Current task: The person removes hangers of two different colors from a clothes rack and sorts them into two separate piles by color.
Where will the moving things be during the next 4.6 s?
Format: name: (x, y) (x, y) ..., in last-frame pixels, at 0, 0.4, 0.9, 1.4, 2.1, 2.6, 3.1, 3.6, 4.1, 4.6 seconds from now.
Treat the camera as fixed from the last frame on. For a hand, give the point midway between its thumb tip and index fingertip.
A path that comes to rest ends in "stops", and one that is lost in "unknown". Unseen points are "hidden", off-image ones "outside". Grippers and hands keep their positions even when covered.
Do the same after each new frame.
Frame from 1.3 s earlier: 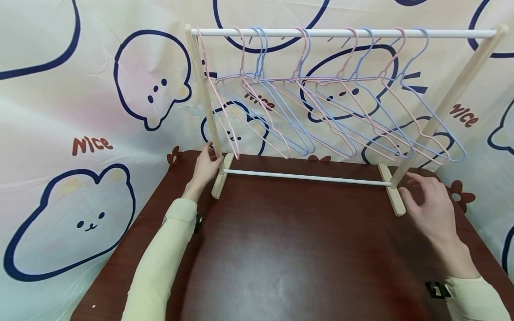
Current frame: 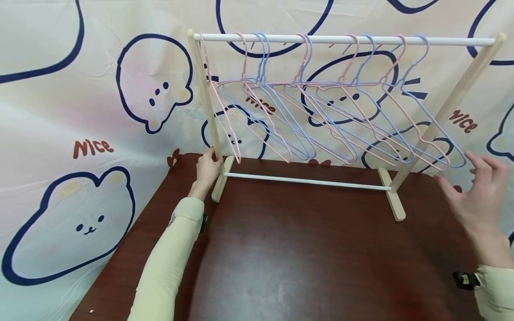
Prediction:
blue wire hanger: (406, 114) (406, 114) (404, 115) (406, 116) (424, 114) (443, 110) (436, 133) (422, 157) (415, 172) (430, 166)
right hand: (451, 163) (443, 155) (437, 150) (443, 149) (461, 153) (473, 161) (466, 182) (460, 202) (455, 215) (468, 214)

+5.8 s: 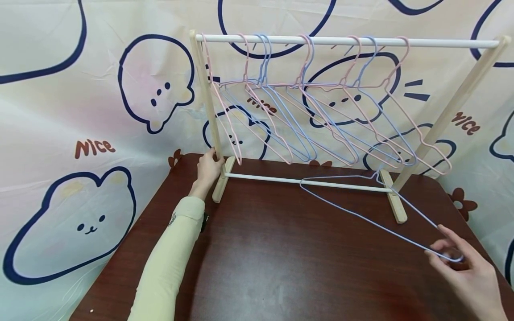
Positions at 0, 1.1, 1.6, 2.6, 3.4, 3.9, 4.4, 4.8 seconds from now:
blue wire hanger: (381, 207) (358, 229) (358, 231) stops
right hand: (430, 241) (409, 254) (406, 257) (406, 252) (405, 212) (420, 190) (430, 166) (422, 157)

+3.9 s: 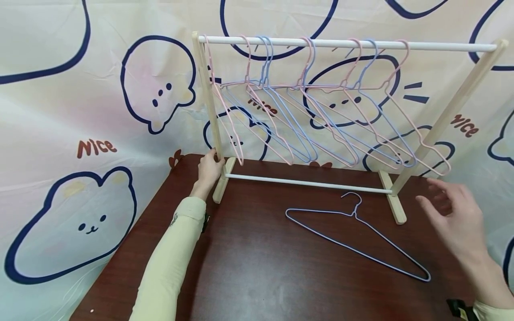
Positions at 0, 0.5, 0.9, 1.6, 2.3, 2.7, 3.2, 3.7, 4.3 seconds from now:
pink notched wire hanger: (390, 118) (390, 118) (390, 118) (386, 119) (393, 120) (403, 119) (417, 125) (418, 145) (386, 171)
right hand: (419, 191) (430, 167) (422, 158) (417, 155) (424, 156) (435, 156) (445, 167) (448, 187) (419, 206)

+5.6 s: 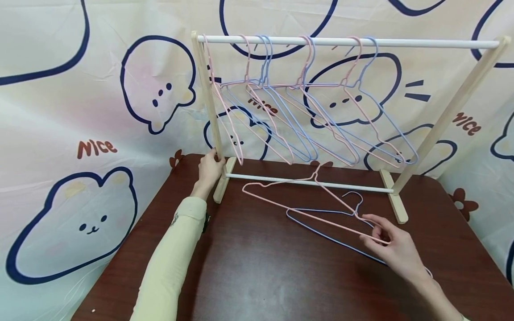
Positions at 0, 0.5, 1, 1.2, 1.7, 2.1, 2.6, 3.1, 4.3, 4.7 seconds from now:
pink notched wire hanger: (316, 201) (288, 215) (271, 226) (268, 228) (263, 230) stops
right hand: (357, 228) (330, 236) (308, 242) (304, 244) (298, 251) (304, 249) (317, 234) (337, 211) (391, 171) (399, 160)

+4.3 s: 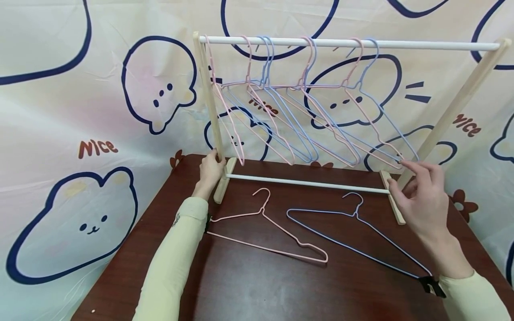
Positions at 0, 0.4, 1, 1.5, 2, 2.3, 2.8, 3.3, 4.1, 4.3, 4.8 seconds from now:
blue wire hanger: (365, 114) (365, 114) (362, 115) (365, 117) (386, 105) (404, 105) (430, 119) (437, 146) (418, 194) (396, 203) (368, 220)
right hand: (392, 172) (399, 161) (394, 148) (398, 149) (414, 150) (428, 153) (450, 172) (461, 196) (448, 234) (438, 239) (416, 250)

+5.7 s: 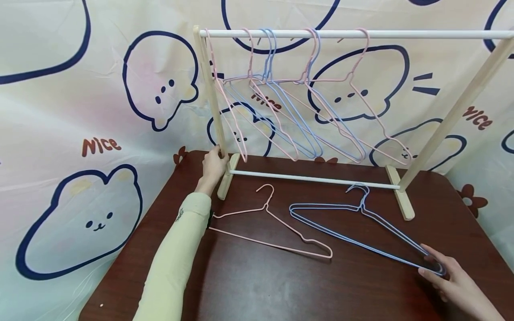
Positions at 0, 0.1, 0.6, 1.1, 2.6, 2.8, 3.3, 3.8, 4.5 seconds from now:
pink notched wire hanger: (355, 109) (355, 109) (355, 109) (355, 109) (355, 109) (355, 109) (353, 110) (354, 110) (367, 107)
right hand: (412, 254) (413, 253) (413, 247) (414, 218) (394, 161) (391, 156) (383, 150) (384, 153) (393, 154)

